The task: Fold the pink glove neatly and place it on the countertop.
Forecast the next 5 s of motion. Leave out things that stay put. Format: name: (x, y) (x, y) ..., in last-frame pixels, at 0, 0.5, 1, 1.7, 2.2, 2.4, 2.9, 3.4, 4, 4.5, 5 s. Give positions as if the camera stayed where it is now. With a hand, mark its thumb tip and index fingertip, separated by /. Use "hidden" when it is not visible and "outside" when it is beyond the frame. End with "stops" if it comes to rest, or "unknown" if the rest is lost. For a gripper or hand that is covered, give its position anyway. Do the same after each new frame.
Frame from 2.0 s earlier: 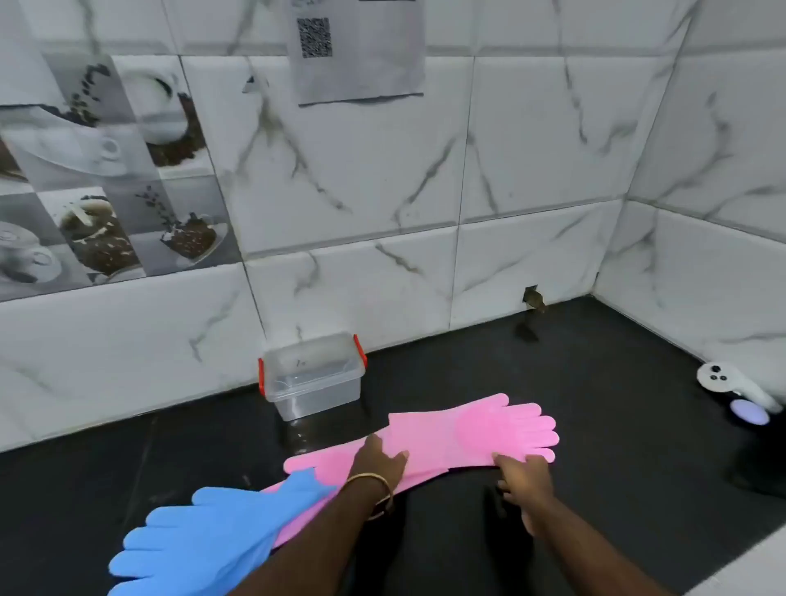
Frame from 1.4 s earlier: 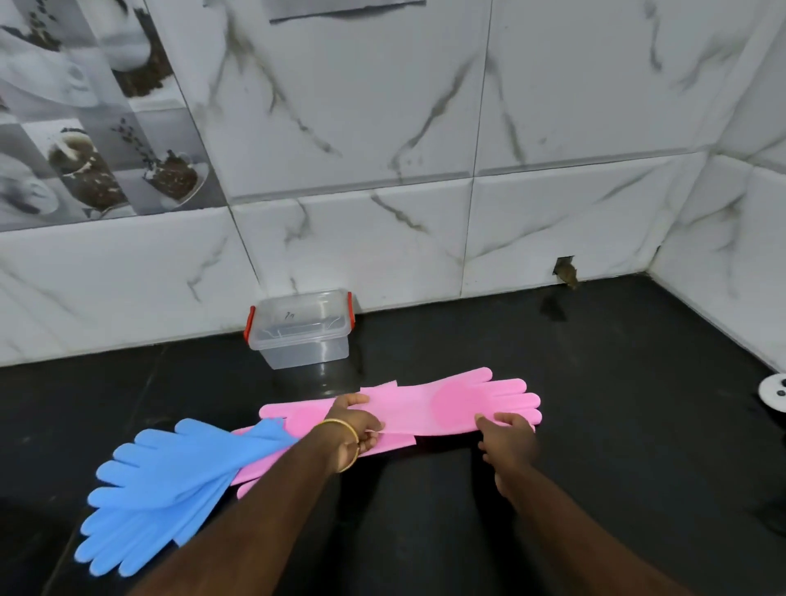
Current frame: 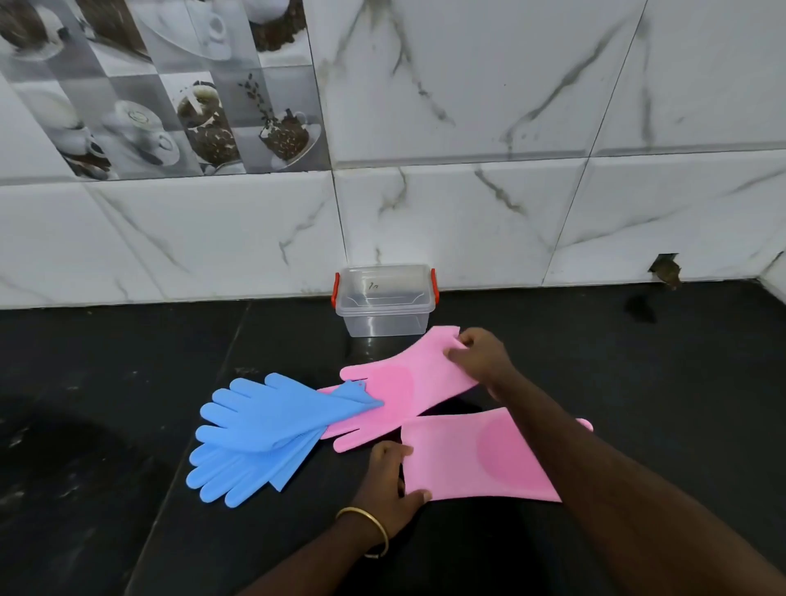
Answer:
pink rubber glove: (481, 455) (469, 475) (469, 475) (469, 475) (469, 475) (469, 475) (469, 475) (513, 493) (490, 470) (566, 465) (604, 488)
pink rubber glove: (399, 387) (418, 347) (470, 274) (492, 344) (517, 433) (511, 448) (501, 455) (498, 456) (515, 452) (503, 458) (537, 461)
left hand: (431, 492)/(415, 448) (404, 257)/(421, 307) (450, 245)/(446, 201) (424, 328)/(431, 289) (433, 456)/(433, 393) (432, 476)/(424, 408) (425, 481)/(413, 413) (415, 433)/(409, 405) (415, 421)/(424, 405) (496, 425)/(480, 367) (554, 439)/(522, 395)
right hand: (447, 351)/(457, 354) (415, 295)/(421, 282) (360, 364)/(373, 343) (520, 341)/(512, 328) (714, 440)/(627, 402) (689, 444)/(598, 406) (667, 427)/(567, 406) (600, 442)/(614, 414) (453, 402)/(463, 388) (509, 381)/(486, 383) (541, 474)/(546, 407)

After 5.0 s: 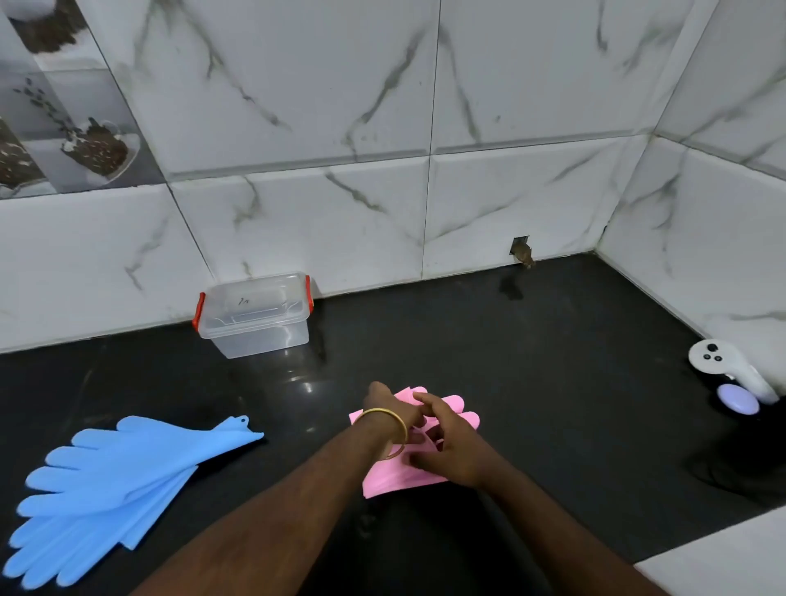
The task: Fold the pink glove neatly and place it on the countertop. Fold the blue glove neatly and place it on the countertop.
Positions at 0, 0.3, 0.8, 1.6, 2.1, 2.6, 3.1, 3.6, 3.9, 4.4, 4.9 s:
pink rubber glove: (403, 467) (409, 468) (402, 442) (402, 434) (375, 383) (366, 385) (398, 379) (400, 386) (402, 386) (403, 373) (402, 385)
pink rubber glove: (411, 449) (412, 453) (406, 437) (409, 428) (385, 384) (372, 388) (400, 381) (399, 387) (402, 387) (404, 373) (404, 387)
left hand: (422, 424)/(394, 388) (437, 428)/(396, 392) (388, 443)/(357, 426) (391, 439)/(383, 413) (348, 409)/(371, 405) (338, 394)/(324, 368) (365, 384)/(367, 377) (387, 405)/(376, 390) (386, 405)/(375, 389) (325, 395)/(308, 386) (125, 416)/(121, 417)
right hand: (404, 462)/(411, 395) (430, 439)/(418, 399) (430, 447)/(420, 416) (419, 442)/(421, 417) (377, 355)/(356, 384) (368, 389)/(375, 379) (420, 374)/(409, 363) (439, 392)/(437, 374) (436, 397)/(439, 378) (364, 388)/(389, 360) (214, 464)/(222, 430)

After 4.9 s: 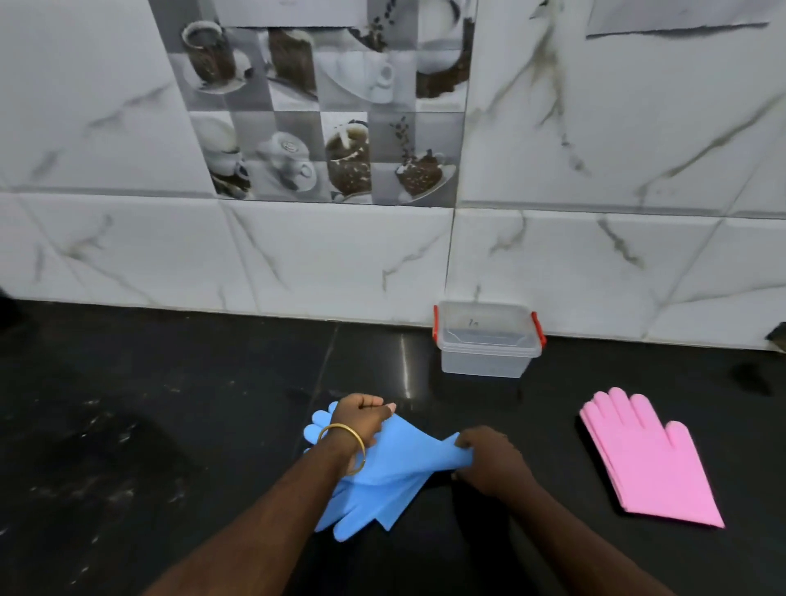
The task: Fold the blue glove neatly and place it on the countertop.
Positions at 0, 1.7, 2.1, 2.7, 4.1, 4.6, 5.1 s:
blue rubber glove: (395, 449) (519, 358) (518, 396) (491, 453) (476, 459) (498, 469) (498, 469)
blue rubber glove: (372, 501) (372, 501) (372, 501) (372, 501) (358, 476) (343, 449) (335, 386)
left hand: (395, 406)/(387, 405) (480, 335)/(497, 307) (442, 388)/(449, 360) (415, 449)/(422, 422) (363, 473)/(332, 423) (331, 427)/(323, 423) (344, 359)/(328, 360)
right hand: (453, 476)/(455, 444) (512, 394)/(506, 395) (565, 427)/(571, 430) (618, 449)/(570, 431) (473, 451)/(495, 430) (348, 497)/(355, 487) (291, 502)/(354, 400)

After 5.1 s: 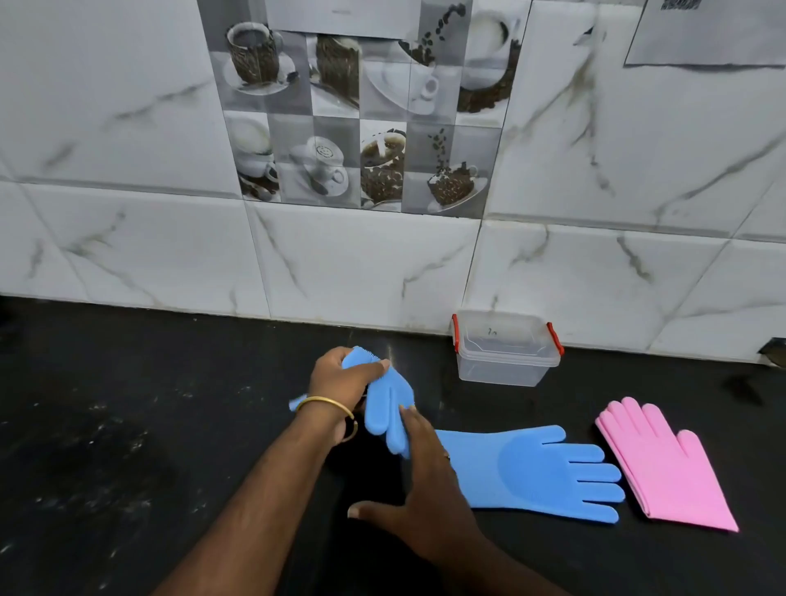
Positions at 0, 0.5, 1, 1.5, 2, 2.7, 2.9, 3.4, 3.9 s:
blue rubber glove: (383, 393) (404, 349) (438, 299) (522, 349) (598, 325) (629, 289) (643, 317) outside (762, 480)
left hand: (387, 365)/(370, 367) (328, 319)/(362, 342) (394, 377)/(414, 392) (433, 313)/(426, 292) (544, 277)/(509, 252) (526, 273)/(496, 252) (500, 307)/(481, 287) (502, 382)/(499, 341) (469, 470)/(465, 413)
right hand: (348, 511)/(400, 407) (408, 302)/(413, 319) (472, 245)/(467, 250) (537, 346)/(529, 348) (475, 422)/(459, 434) (510, 313)/(517, 298) (551, 348)/(546, 333) (690, 360)/(702, 365) (635, 441)/(623, 426)

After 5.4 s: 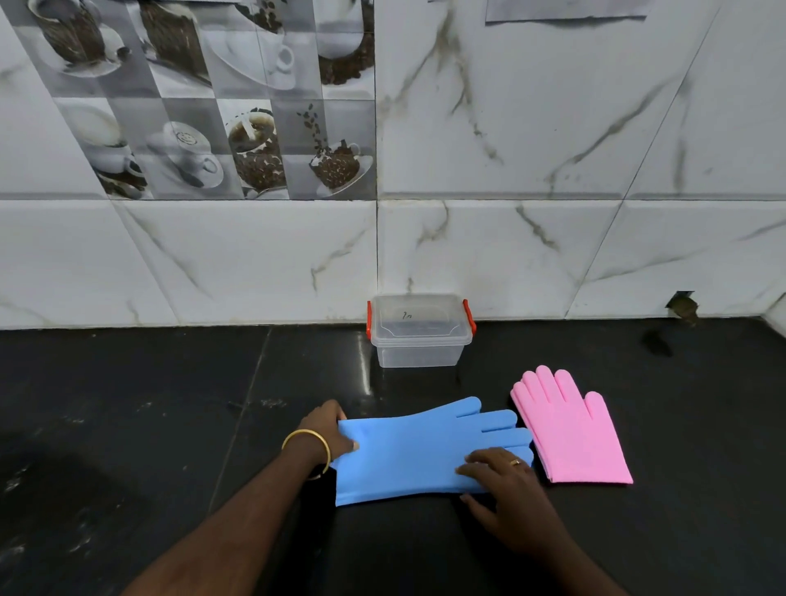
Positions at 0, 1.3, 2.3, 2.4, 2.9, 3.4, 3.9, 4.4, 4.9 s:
blue rubber glove: (427, 465) (410, 461) (382, 444) (385, 448) (423, 434) (401, 444) (424, 436) (412, 387) (335, 414)
blue rubber glove: (427, 452) (419, 449) (384, 438) (386, 440) (418, 430) (397, 440) (421, 434) (415, 386) (339, 412)
left hand: (356, 448)/(342, 425) (325, 481)/(318, 406) (429, 461)/(414, 394) (436, 470)/(419, 398) (439, 471)/(406, 403) (392, 454)/(355, 449) (413, 432)/(403, 418) (380, 416)/(395, 405) (280, 429)/(291, 429)
right hand: (462, 499)/(453, 466) (368, 396)/(382, 384) (464, 414)/(459, 410) (477, 421)/(471, 416) (449, 472)/(428, 472) (457, 486)/(420, 461) (445, 403)/(439, 420) (406, 399)/(402, 395) (332, 420)/(326, 405)

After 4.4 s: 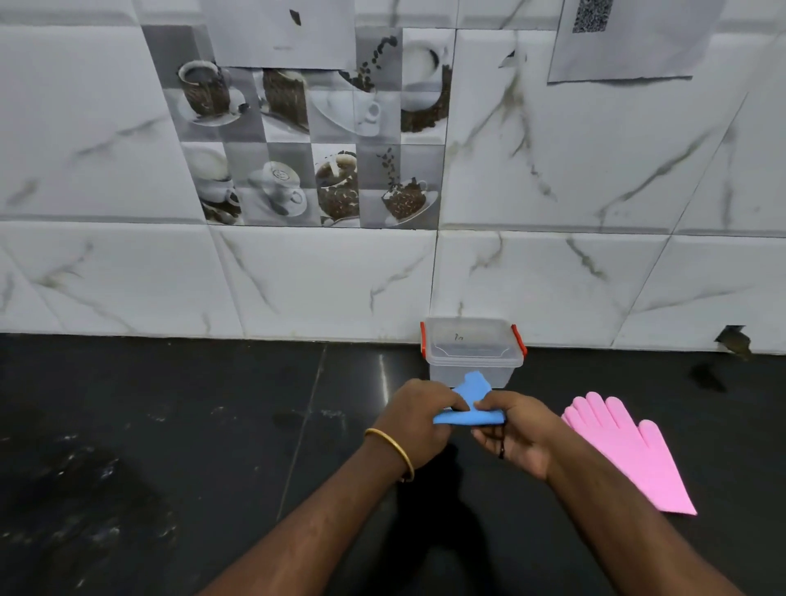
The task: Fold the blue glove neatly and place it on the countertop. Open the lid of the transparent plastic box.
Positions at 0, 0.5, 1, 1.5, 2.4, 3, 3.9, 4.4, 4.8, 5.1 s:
blue rubber glove: (470, 403) (394, 426) (373, 453) (368, 456) (347, 447) stops
blue rubber glove: (470, 403) (394, 426) (373, 453) (368, 456) (347, 447) stops
transparent plastic box with red latches: (472, 348) (472, 348) (472, 348) (472, 348) (472, 348) (473, 350) (505, 437) stops
left hand: (455, 423)/(467, 414) (358, 431)/(366, 433) (343, 476)/(336, 457) (344, 473)/(338, 458) (456, 369)/(435, 352) (470, 343)/(443, 322) (504, 438)/(464, 401) (454, 410)/(443, 420) (448, 415)/(436, 431) (445, 423)/(434, 427)
right hand: (475, 409)/(470, 407) (407, 425)/(399, 412) (393, 475)/(396, 473) (396, 486)/(401, 471) (513, 372)/(530, 345) (485, 344)/(494, 327) (521, 445)/(530, 411) (475, 416)/(479, 382) (467, 427)/(467, 391) (467, 427)/(465, 391)

